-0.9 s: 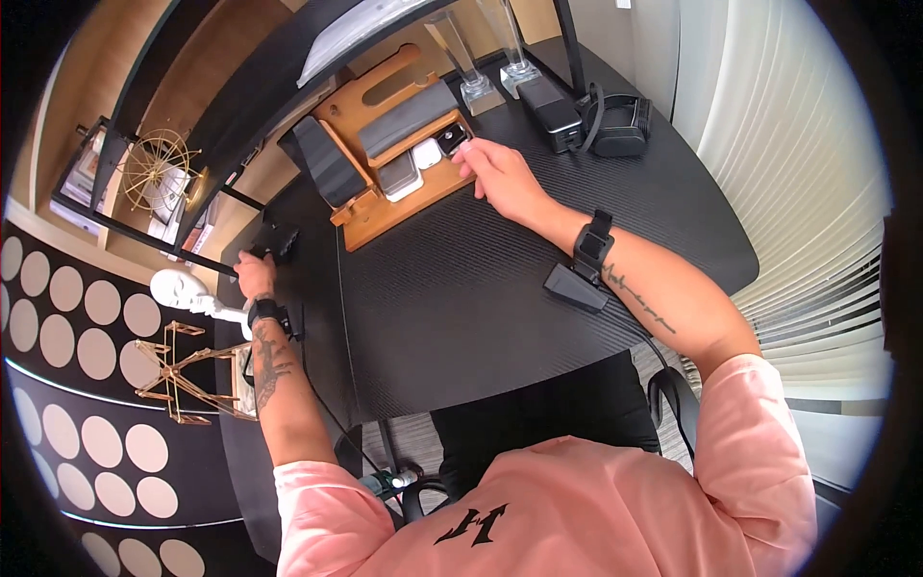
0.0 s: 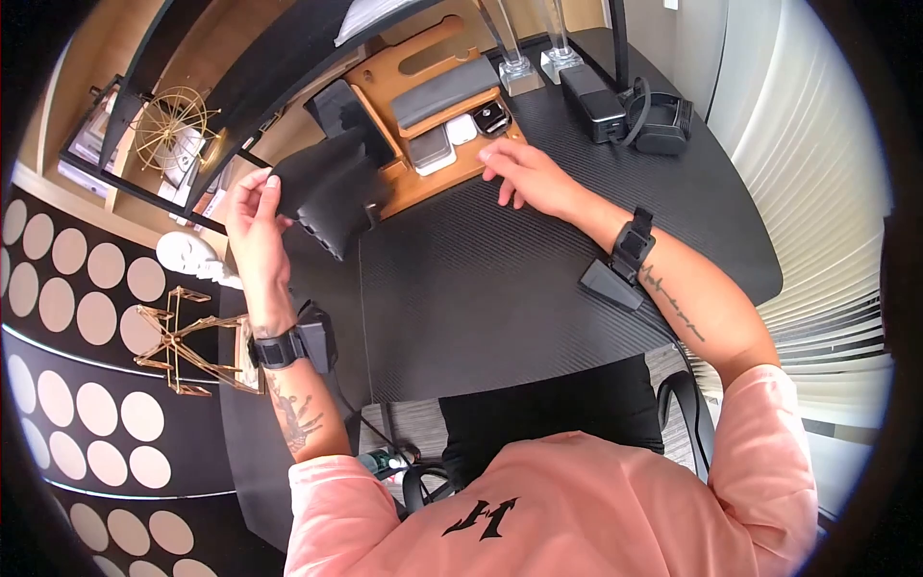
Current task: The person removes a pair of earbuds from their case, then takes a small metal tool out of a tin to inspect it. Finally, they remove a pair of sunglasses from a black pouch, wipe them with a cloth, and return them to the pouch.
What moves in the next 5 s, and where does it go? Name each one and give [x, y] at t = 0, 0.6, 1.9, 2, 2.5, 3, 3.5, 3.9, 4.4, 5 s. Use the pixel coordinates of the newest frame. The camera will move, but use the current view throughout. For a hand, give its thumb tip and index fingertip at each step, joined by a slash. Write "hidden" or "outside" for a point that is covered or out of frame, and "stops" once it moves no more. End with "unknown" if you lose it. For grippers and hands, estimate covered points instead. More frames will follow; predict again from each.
black leather glasses pouch: [332, 192] [465, 210] [467, 237] [472, 240] [478, 273] [469, 263] [470, 263] [470, 263] [450, 265] [453, 246]
left hand: [273, 178]/[272, 172] [434, 212]/[439, 196] [425, 236]/[432, 210] [428, 241]/[437, 215] [458, 260]/[461, 235] [441, 227]/[433, 193] [441, 224]/[432, 188] [441, 223]/[432, 186] [434, 218]/[425, 190] [423, 208]/[413, 181]
right hand: [483, 156]/[480, 164] [482, 162]/[475, 164] [487, 211]/[468, 200] [476, 211]/[460, 205] [473, 158]/[461, 218] [469, 238]/[453, 217] [470, 260]/[463, 230] [474, 269]/[463, 227] [467, 264]/[453, 257] [464, 240]/[462, 204]

